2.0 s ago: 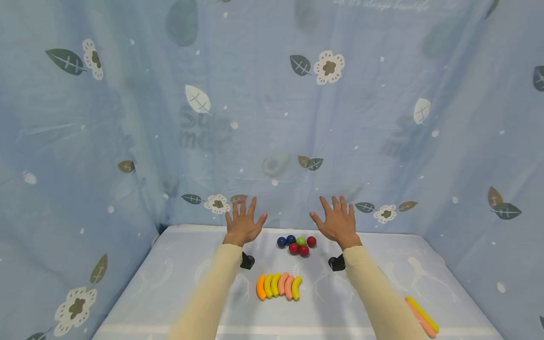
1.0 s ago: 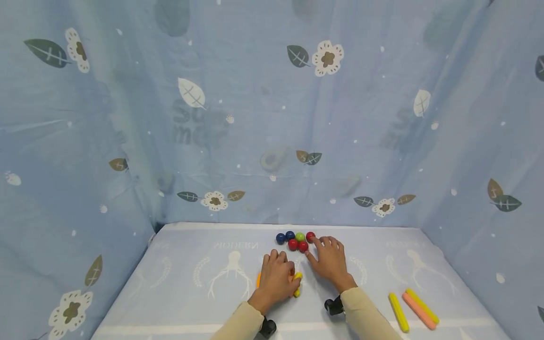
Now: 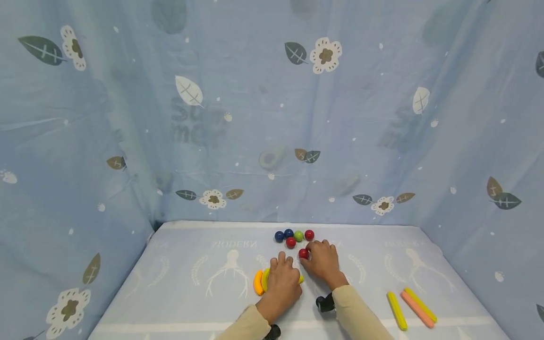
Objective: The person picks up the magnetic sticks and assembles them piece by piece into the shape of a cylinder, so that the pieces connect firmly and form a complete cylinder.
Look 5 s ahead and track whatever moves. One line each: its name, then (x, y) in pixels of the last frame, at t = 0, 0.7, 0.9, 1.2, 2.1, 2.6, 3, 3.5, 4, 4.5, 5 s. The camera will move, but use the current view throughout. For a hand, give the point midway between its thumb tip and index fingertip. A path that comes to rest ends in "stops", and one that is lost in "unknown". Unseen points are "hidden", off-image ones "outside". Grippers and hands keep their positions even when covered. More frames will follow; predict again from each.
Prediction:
yellow curved magnetic stick: (301, 280) (306, 305) (300, 317) (295, 319) (294, 319) (294, 320) (294, 319) (293, 319) stops
red magnetic ball: (303, 254) (286, 262) (286, 262) (285, 261) (284, 261) (289, 262) (294, 263) (300, 264) (305, 271) (311, 282) (304, 301)
pink curved magnetic stick: (279, 276) (279, 276) (279, 276) (279, 276) (276, 272) (274, 265) (268, 253) stops
left hand: (293, 283) (296, 311) (290, 322) (286, 325) stops
right hand: (301, 257) (311, 273) (292, 263) (278, 263) (278, 267) (281, 265) (280, 266) (289, 268) (300, 272) (304, 283) (299, 301)

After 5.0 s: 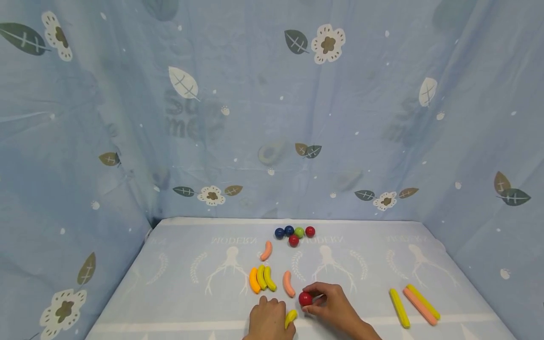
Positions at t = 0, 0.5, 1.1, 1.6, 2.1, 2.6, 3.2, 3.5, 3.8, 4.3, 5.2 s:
yellow curved magnetic stick: (290, 318) (289, 318) (288, 319) (288, 321) (285, 320) (282, 321) stops
red magnetic ball: (305, 299) (302, 307) (302, 310) (301, 310) (296, 310) (292, 310) stops
pink curved magnetic stick: (268, 251) (268, 251) (268, 251) (268, 251) (268, 251) (268, 251) (271, 255) (279, 261) (286, 252) (301, 260) (306, 302)
right hand: (300, 300) (296, 308) (297, 311) (295, 311) (290, 312) (275, 267) (272, 258) (278, 261) (279, 254) (295, 261) (299, 304)

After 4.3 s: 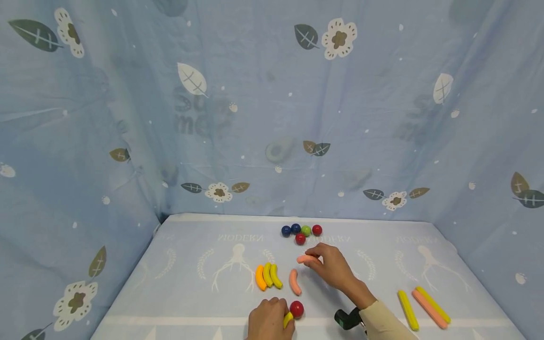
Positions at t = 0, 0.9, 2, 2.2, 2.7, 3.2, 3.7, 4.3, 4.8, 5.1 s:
yellow curved magnetic stick: (287, 319) (286, 321) hidden hidden hidden hidden outside outside stops
red magnetic ball: (297, 309) (295, 309) hidden hidden hidden hidden hidden (276, 331) stops
pink curved magnetic stick: (308, 259) (312, 301) (294, 306) (296, 307) (292, 309) (289, 314) (290, 312) (290, 307) stops
red magnetic ball: (300, 239) (300, 239) (300, 239) (300, 239) (300, 238) (299, 243) (304, 251) (311, 273) (308, 296) (307, 301)
left hand: (289, 323) (287, 323) (287, 316) (285, 317) (282, 321) (280, 325) (284, 318) (287, 311) stops
right hand: (301, 260) (305, 303) (290, 303) (295, 273) (297, 238) (296, 243) (300, 253) (306, 276) (303, 297) (300, 305)

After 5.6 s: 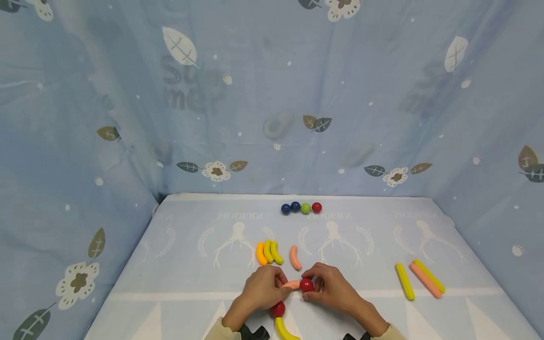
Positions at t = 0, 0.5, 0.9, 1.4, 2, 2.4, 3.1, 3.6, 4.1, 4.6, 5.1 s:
yellow curved magnetic stick: (284, 332) (289, 333) (288, 332) (290, 334) (292, 336) (290, 334) (291, 332) (300, 334) (307, 334) (320, 332) (320, 331)
red magnetic ball: (277, 310) (282, 316) (281, 317) (281, 318) (281, 318) (281, 318) (281, 319) (284, 319) (287, 323) (294, 327) (294, 328)
pink curved magnetic stick: (291, 285) (289, 288) (289, 288) (287, 288) (287, 287) (286, 287) (284, 289) (280, 301) (281, 305) (283, 311) (282, 311)
red magnetic ball: (306, 285) (304, 284) (302, 285) (300, 284) (298, 283) (298, 283) (297, 282) (295, 281) (294, 282) (291, 284) (289, 284)
pink curved magnetic stick: (294, 258) (294, 258) (294, 258) (294, 258) (294, 258) (298, 262) (312, 270) (313, 276) (310, 276) (306, 274) (303, 274)
right hand: (300, 288) (298, 288) (296, 287) (294, 287) (294, 259) (296, 263) (307, 272) (309, 279) (306, 278) (303, 277) (299, 276)

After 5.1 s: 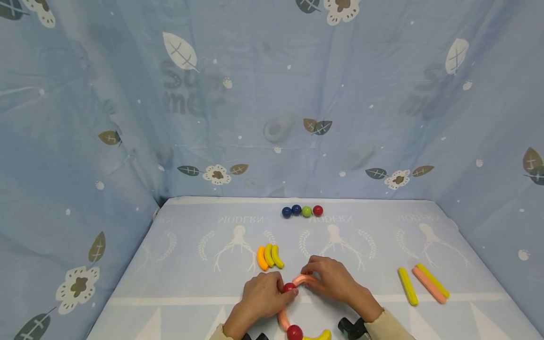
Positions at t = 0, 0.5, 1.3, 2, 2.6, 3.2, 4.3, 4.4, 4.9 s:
pink curved magnetic stick: (282, 316) (278, 321) (275, 324) stops
pink curved magnetic stick: (303, 279) (295, 280) (287, 279) stops
green magnetic ball: (307, 212) (307, 212) (307, 212) (305, 211) (305, 216) (306, 229) (304, 274) stops
left hand: (287, 294) (286, 287) (282, 285) stops
right hand: (300, 280) (291, 282) (285, 274) (304, 213) (303, 217) (303, 231) (301, 277) stops

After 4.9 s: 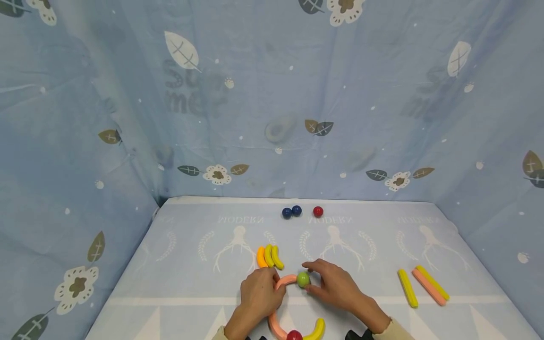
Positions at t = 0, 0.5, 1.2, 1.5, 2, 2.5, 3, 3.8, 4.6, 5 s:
yellow curved magnetic stick: (317, 332) (316, 334) (313, 326) (313, 321) (314, 312) (314, 308) (316, 299) (326, 287) stops
red magnetic ball: (294, 336) (295, 336) (297, 335) (299, 334) (304, 330) (306, 328) (315, 321) (331, 310) stops
pink curved magnetic stick: (275, 326) (274, 326) (277, 327) (278, 328) (282, 327) (284, 327) (293, 325) (312, 320) stops
red magnetic ball: hidden hidden hidden hidden hidden hidden (282, 306) (294, 306) stops
pink curved magnetic stick: (286, 280) (286, 279) (285, 280) (287, 281) (287, 281) (288, 283) (289, 282) (298, 279) stops
left hand: (280, 287) (280, 286) (280, 287) (281, 287) (281, 287) (282, 289) (283, 288) (293, 287) stops
right hand: (302, 279) (314, 313) (312, 313) (312, 309) (311, 301) (310, 298) (313, 291) (322, 283) (388, 280) (405, 291)

